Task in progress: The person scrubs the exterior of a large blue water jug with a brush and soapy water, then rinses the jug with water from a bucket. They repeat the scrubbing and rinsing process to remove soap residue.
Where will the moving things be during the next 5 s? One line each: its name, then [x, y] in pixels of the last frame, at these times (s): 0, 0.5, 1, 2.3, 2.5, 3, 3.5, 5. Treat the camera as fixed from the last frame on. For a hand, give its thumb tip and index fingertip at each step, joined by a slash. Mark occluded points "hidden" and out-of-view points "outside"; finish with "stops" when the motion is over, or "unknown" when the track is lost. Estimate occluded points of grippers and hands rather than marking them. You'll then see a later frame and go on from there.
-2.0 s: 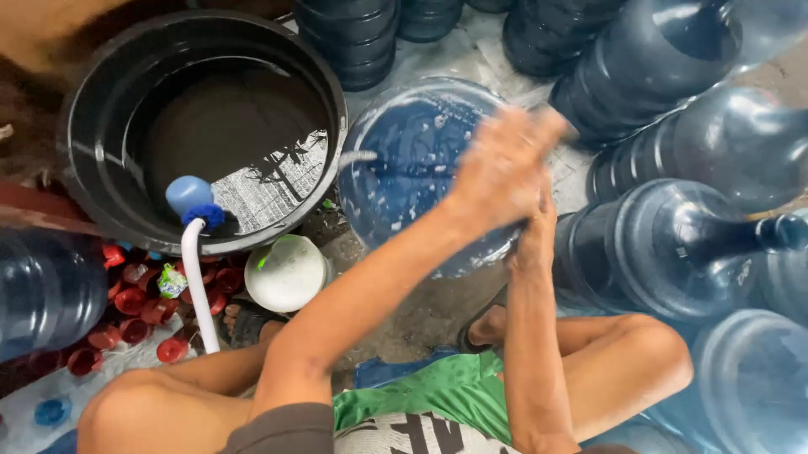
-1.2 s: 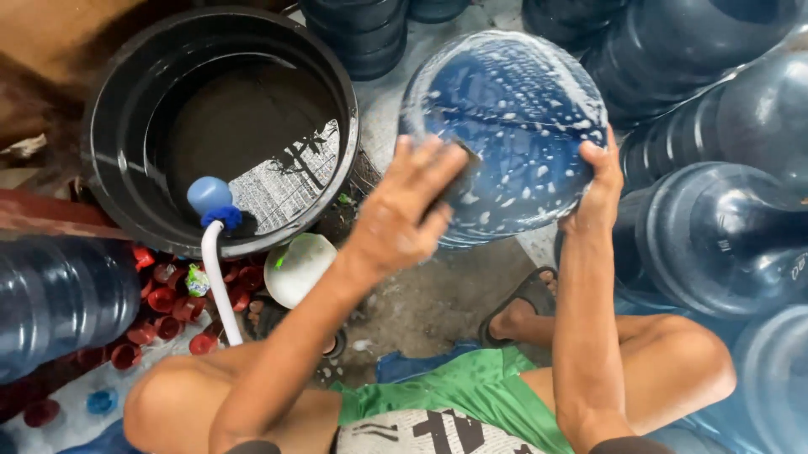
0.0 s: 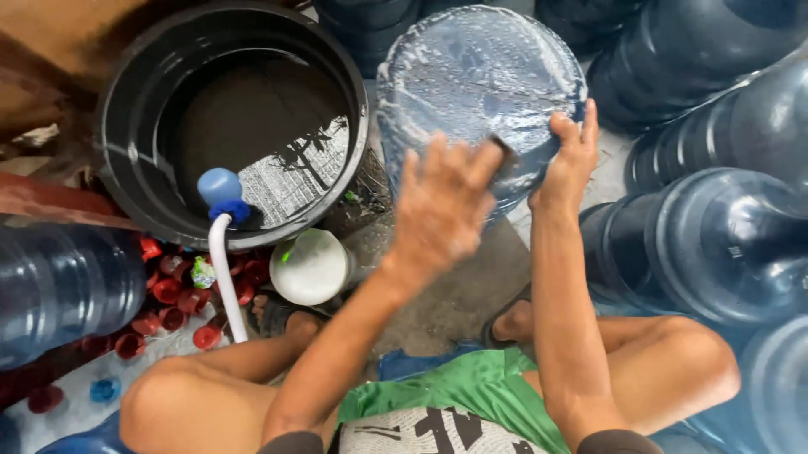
large blue water jug: [480, 111] [473, 126] [456, 102] [464, 117] [463, 105] [468, 136] [470, 108] [450, 156]
hand scrub brush: [492, 161] [454, 148] [461, 128] [355, 135] [408, 166] [354, 89] [406, 152] [461, 109]
left hand: [493, 194]/[497, 145] [454, 171]/[461, 119] [471, 148]/[478, 98] [380, 140]/[328, 125] [443, 177]/[375, 149] [393, 111]/[349, 52] [428, 163]/[384, 127] [469, 139]/[496, 93]
right hand: [556, 122]/[594, 97] [553, 132]/[583, 128] [528, 89]/[559, 66] [530, 118]/[576, 102] [528, 107]/[578, 94] [544, 124]/[542, 110] [544, 108]/[577, 87] [511, 192]/[554, 164]

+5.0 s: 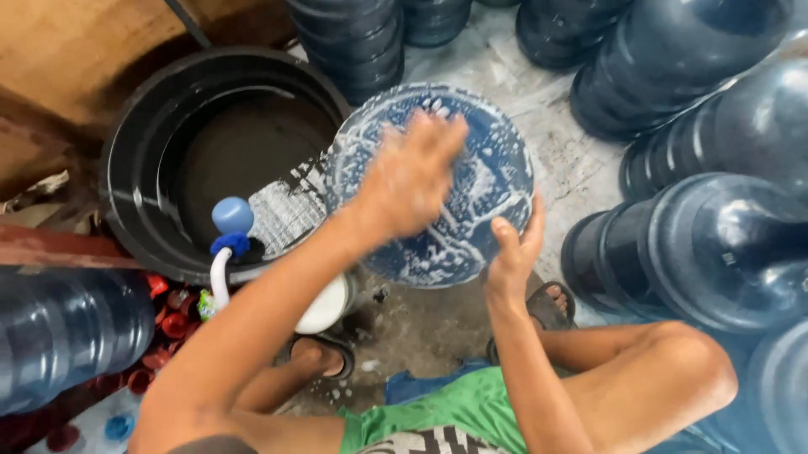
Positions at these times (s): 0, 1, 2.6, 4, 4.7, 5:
large blue water jug: [433, 184] [426, 191] [445, 148] [400, 180] [422, 171] [434, 169]
hand scrub brush: [438, 141] [432, 69] [380, 113] [472, 103] [394, 66] [360, 96]
left hand: [448, 169]/[469, 125] [442, 85]/[451, 40] [413, 128]/[396, 83] [480, 112]/[487, 54] [411, 85]/[394, 27] [397, 117]/[399, 73]
right hand: [494, 216]/[536, 186] [489, 214]/[529, 175] [507, 137]/[544, 114] [469, 171]/[498, 132] [489, 161]/[516, 122] [501, 149]/[519, 110]

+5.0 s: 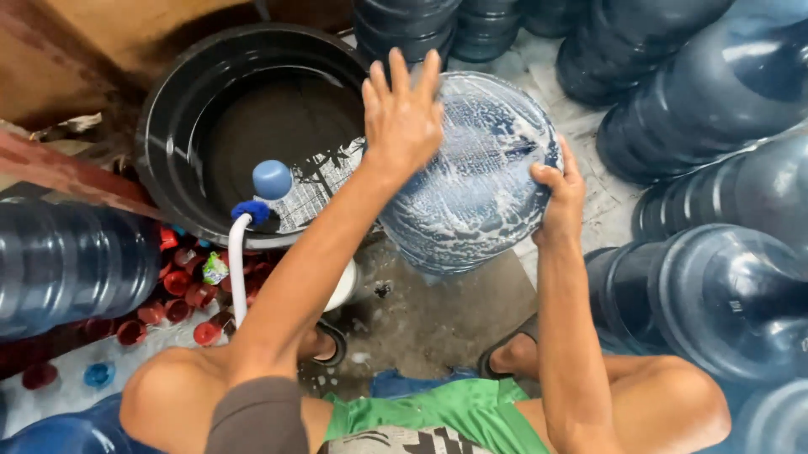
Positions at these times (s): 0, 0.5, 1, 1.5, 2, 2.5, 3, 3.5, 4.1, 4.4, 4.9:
large blue water jug: [467, 170] [474, 165] [480, 136] [468, 140] [483, 164] [494, 145] [476, 152] [473, 131] [471, 128] [473, 133] [466, 136]
hand scrub brush: [417, 86] [475, 175] [407, 127] [423, 203] [399, 93] [442, 171] [428, 141] [418, 112] [426, 180] [401, 160] [397, 125]
left hand: [448, 112]/[460, 70] [483, 194]/[506, 168] [428, 141]/[410, 94] [438, 196]/[384, 177] [412, 109]/[394, 66] [460, 191]/[458, 144] [438, 157]/[446, 93] [443, 123]/[425, 82] [428, 164]/[375, 148] [414, 158]/[363, 130] [420, 152]/[428, 112]
right hand: [537, 162]/[560, 128] [550, 155]/[568, 127] [551, 130]/[579, 114] [535, 141]/[574, 126] [561, 179]/[577, 145] [565, 169]/[585, 146] [551, 125]/[541, 108] [536, 123]/[558, 103] [533, 127]/[576, 117] [532, 139]/[570, 126] [524, 140]/[562, 126]

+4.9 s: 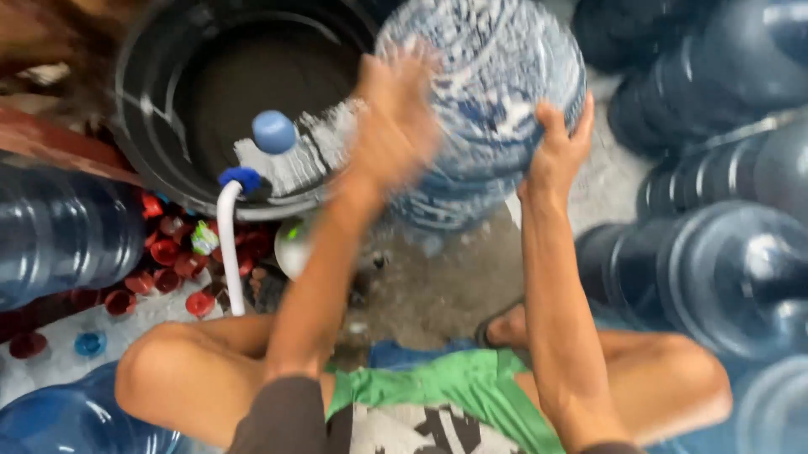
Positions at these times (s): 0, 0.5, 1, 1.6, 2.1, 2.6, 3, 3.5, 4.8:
large blue water jug: [480, 103] [468, 113] [457, 114] [470, 110] [472, 111] [476, 121] [484, 114] [486, 112] [473, 132]
hand scrub brush: [407, 91] [425, 114] [456, 153] [345, 109] [423, 188] [394, 201] [382, 142] [442, 187] [415, 113]
left hand: [432, 122]/[443, 76] [433, 142]/[449, 69] [473, 167]/[466, 105] [364, 111]/[316, 84] [434, 177]/[369, 153] [417, 201]/[355, 177] [406, 146]/[356, 102] [443, 170]/[411, 119] [417, 135]/[427, 68]
right hand: [545, 109]/[586, 94] [536, 139]/[574, 142] [539, 110]/[550, 70] [540, 110]/[572, 79] [543, 118]/[583, 97] [536, 170]/[574, 164] [558, 120]/[578, 85] [558, 131]/[583, 93] [549, 139]/[568, 111]

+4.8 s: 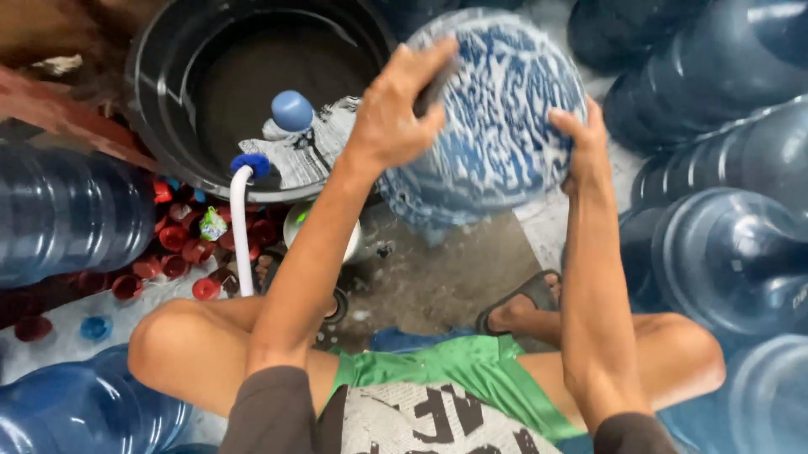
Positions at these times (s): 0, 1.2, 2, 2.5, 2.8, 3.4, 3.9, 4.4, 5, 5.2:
large blue water jug: [482, 116] [493, 107] [496, 101] [492, 94] [492, 94] [494, 89] [497, 95] [489, 105] [482, 86] [487, 94]
hand scrub brush: [434, 86] [411, 104] [470, 141] [395, 56] [410, 152] [462, 164] [471, 106] [398, 54] [423, 160] [372, 87]
left hand: [435, 108]/[448, 42] [446, 132]/[411, 90] [489, 147]/[485, 94] [419, 79]/[386, 27] [419, 148]/[373, 132] [467, 160]/[426, 131] [466, 115]/[490, 63] [408, 62]/[410, 38] [425, 146]/[374, 119] [390, 91]/[347, 62]
right hand: [554, 123]/[571, 99] [563, 126]/[596, 109] [555, 125]/[590, 120] [574, 87]/[579, 52] [569, 102]/[593, 71] [568, 108]/[595, 88] [569, 105]/[598, 89] [571, 90]/[557, 80] [554, 76]/[573, 39] [558, 76]/[577, 41]

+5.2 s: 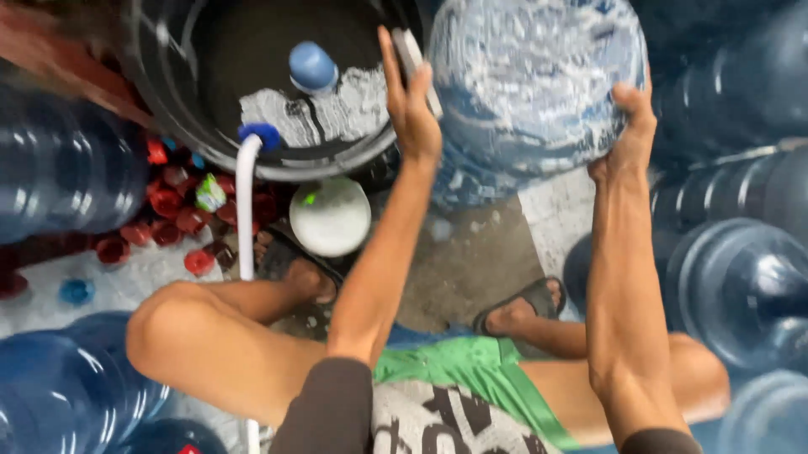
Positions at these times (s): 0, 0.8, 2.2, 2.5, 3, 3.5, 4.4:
large blue water jug: [533, 91] [531, 73] [529, 77] [529, 76] [532, 72] [517, 98] [532, 91]
hand scrub brush: [414, 71] [529, 128] [488, 145] [511, 135] [524, 134] [461, 10] [462, 158]
left hand: [434, 78]/[390, 38] [523, 136]/[551, 77] [500, 147]/[449, 114] [518, 142]/[528, 97] [521, 141]/[548, 74] [475, 36]/outside [472, 152]/[417, 113]
right hand: [617, 82]/[642, 44] [619, 80]/[645, 49] [607, 93]/[647, 76] [604, 101]/[646, 81] [609, 99]/[640, 82] [606, 91]/[618, 49] [620, 81]/[649, 49]

